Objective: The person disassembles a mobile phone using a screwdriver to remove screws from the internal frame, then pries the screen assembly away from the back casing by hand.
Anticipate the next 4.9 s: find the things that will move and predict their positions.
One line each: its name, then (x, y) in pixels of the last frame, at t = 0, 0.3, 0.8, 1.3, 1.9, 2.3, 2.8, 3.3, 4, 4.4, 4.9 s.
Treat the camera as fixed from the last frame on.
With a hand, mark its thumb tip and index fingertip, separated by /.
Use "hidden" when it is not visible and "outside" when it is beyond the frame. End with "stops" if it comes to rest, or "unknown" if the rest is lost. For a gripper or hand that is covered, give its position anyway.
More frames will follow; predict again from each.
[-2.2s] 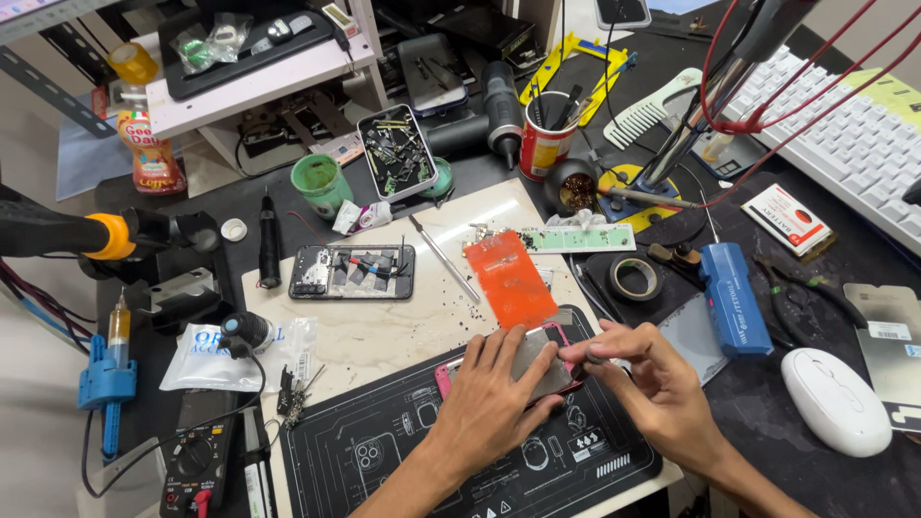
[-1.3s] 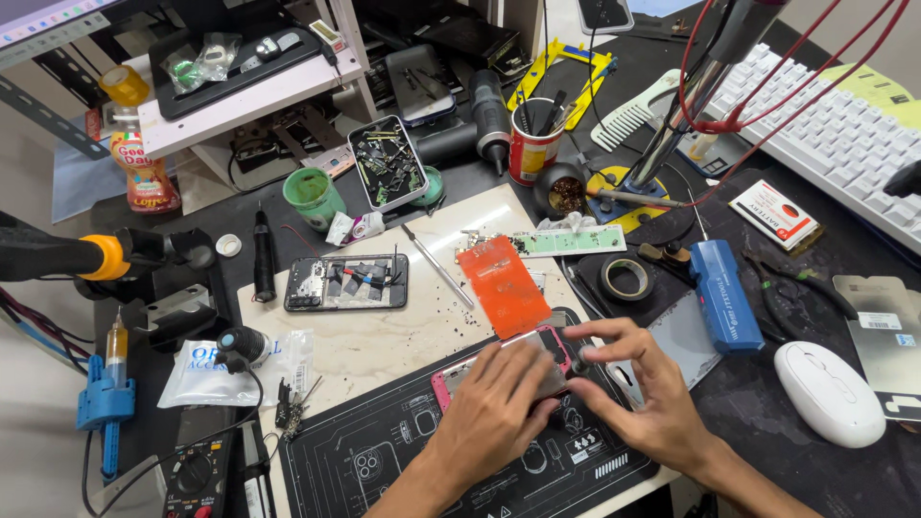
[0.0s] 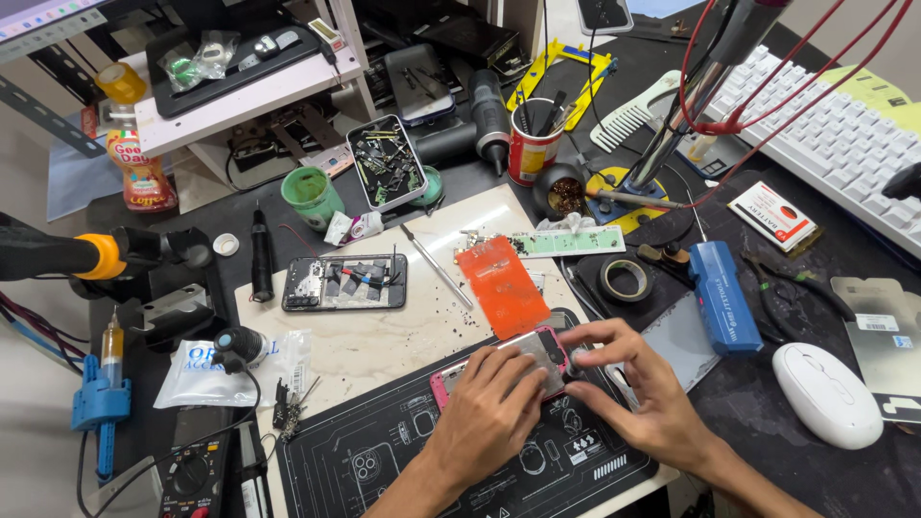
small black precision screwdriver with silver cap: (578, 358) (582, 368) (662, 269) (638, 310) (641, 313) (641, 317) (641, 318) (641, 316) (640, 319) (642, 318) (627, 311)
left hand: (537, 400)/(537, 371) (557, 409)/(549, 384) (545, 406)/(557, 384) (552, 407)/(558, 383) (560, 392)/(563, 380) (564, 286)/(556, 278) (558, 230)/(559, 229) (546, 240)/(560, 231) (546, 244)/(558, 232) (540, 254)/(560, 233) (440, 358)/(455, 335)
right hand: (578, 395)/(582, 363) (598, 378)/(602, 362) (663, 286)/(660, 260) (628, 313)/(622, 289) (626, 310)/(621, 287) (627, 313)/(620, 290) (627, 312)/(621, 289) (625, 312)/(621, 288) (623, 313)/(618, 290) (623, 313)/(617, 286) (616, 315)/(609, 284)

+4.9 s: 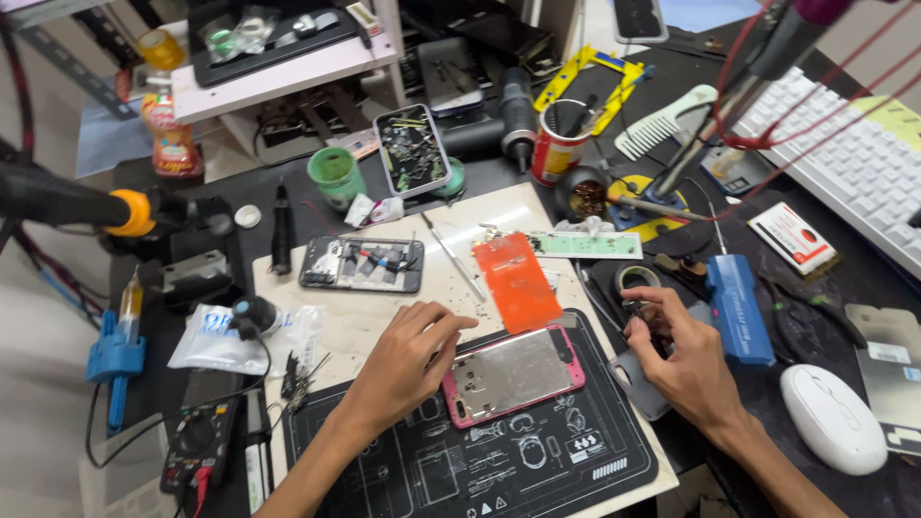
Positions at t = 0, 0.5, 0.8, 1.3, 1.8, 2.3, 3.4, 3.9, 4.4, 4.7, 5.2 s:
small black precision screwdriver with silver cap: (643, 319) (499, 353) (490, 338) (477, 338) (470, 334) (484, 333) (484, 337) (476, 342) (471, 336) stops
left hand: (453, 345)/(470, 324) (434, 369)/(445, 351) (444, 380)/(451, 362) (445, 387)/(453, 363) (443, 388)/(460, 358) stops
right hand: (631, 322)/(628, 290) (505, 362)/(513, 334) (500, 347)/(511, 321) (483, 345)/(489, 320) (475, 347)/(470, 322) (477, 349)/(493, 322) (480, 346)/(494, 320) (468, 355)/(480, 336) (480, 344)/(476, 326) (484, 349)/(478, 328) (470, 360)/(486, 329)

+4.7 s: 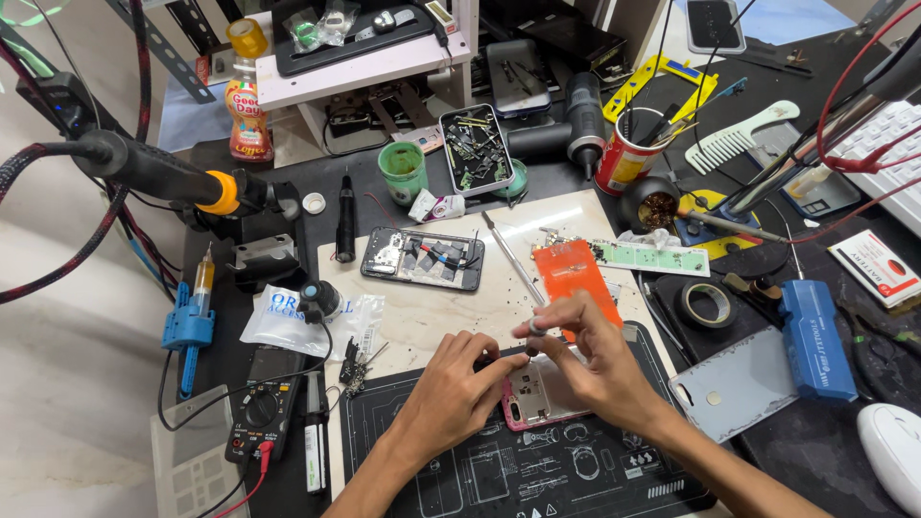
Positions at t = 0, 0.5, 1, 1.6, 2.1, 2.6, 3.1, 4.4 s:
left hand: (501, 387)/(523, 358) (500, 383)/(520, 355) (499, 387)/(520, 355) (498, 386)/(518, 352) (497, 385)/(516, 352) (500, 387)/(516, 353) (509, 387)/(513, 351) (510, 382)/(502, 367)
right hand: (543, 350)/(540, 329) (529, 360)/(550, 330) (538, 356)/(545, 336) (530, 354)/(546, 327) (541, 361)/(533, 335) (528, 363)/(535, 343) (555, 340)/(550, 322) (548, 340)/(555, 321)

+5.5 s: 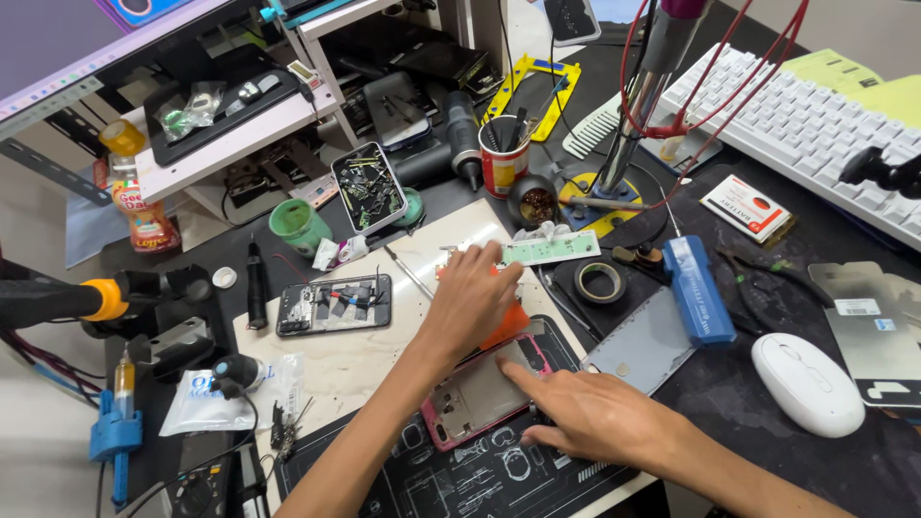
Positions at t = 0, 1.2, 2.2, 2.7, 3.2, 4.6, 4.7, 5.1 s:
small black precision screwdriver with silver cap: (544, 413) (541, 411) (540, 407) (484, 364) (453, 367) (449, 375) stops
left hand: (513, 290)/(514, 274) (520, 270)/(550, 252) (474, 327)/(489, 288) (452, 455)/(432, 367) (446, 450)/(425, 366) (436, 432)/(403, 356) (413, 403)/(398, 352) (386, 396)/(394, 369)
right hand: (534, 444)/(509, 361) (532, 440)/(505, 360) (534, 432)/(501, 350) (494, 383)/(474, 328) (462, 390)/(461, 360) (448, 388)/(455, 370) (449, 393)/(455, 375) (457, 384)/(459, 370)

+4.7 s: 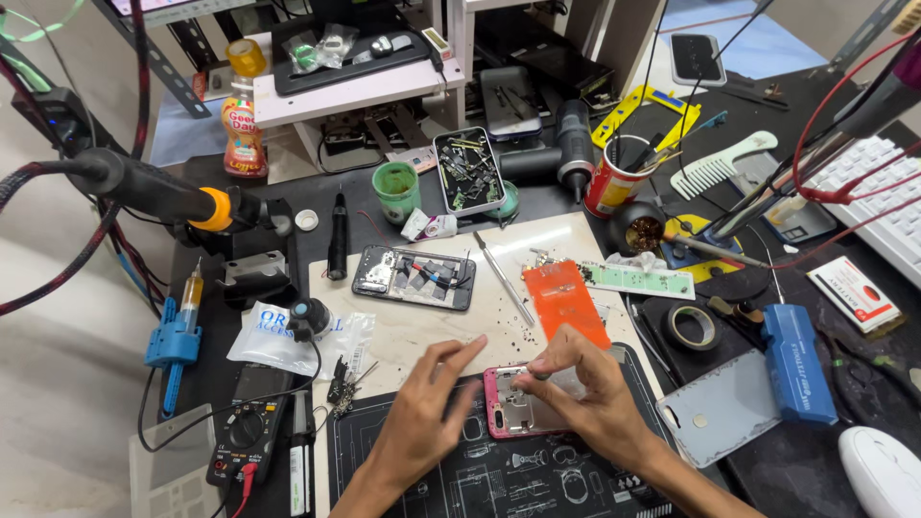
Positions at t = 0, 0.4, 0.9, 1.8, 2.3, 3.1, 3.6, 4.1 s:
left hand: (484, 388)/(485, 334) (457, 374)/(472, 350) (462, 386)/(476, 366) (461, 393)/(478, 371) (460, 395)/(478, 371) (464, 394)/(482, 371) (464, 397)/(480, 374) (484, 402)/(486, 377)
right hand: (527, 389)/(540, 372) (536, 382)/(544, 369) (520, 397)/(542, 380) (528, 380)/(537, 366) (537, 395)/(533, 380) (533, 396)/(543, 378) (536, 393)/(545, 372) (550, 385)/(548, 366)

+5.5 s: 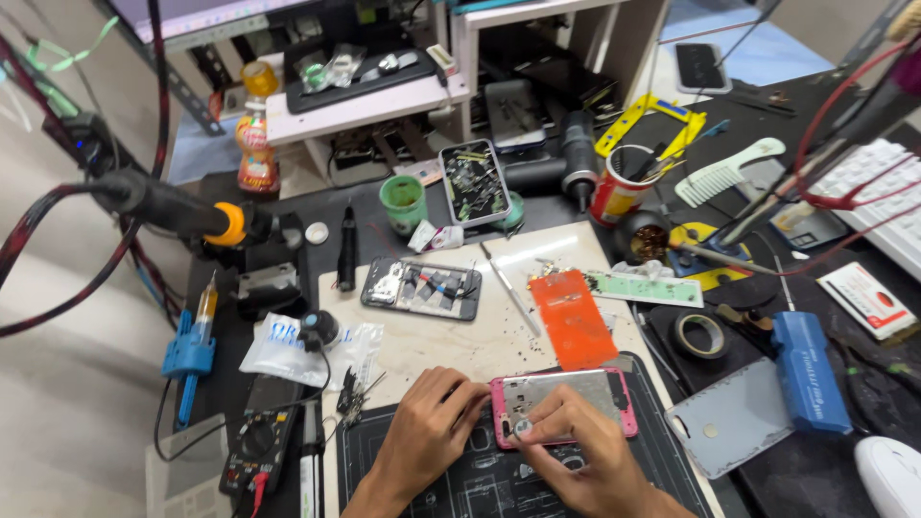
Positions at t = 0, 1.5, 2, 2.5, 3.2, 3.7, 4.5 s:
left hand: (483, 407)/(482, 391) (584, 287)/(605, 273) (490, 402)/(506, 385) (494, 438)/(498, 414) (494, 445)/(499, 418) stops

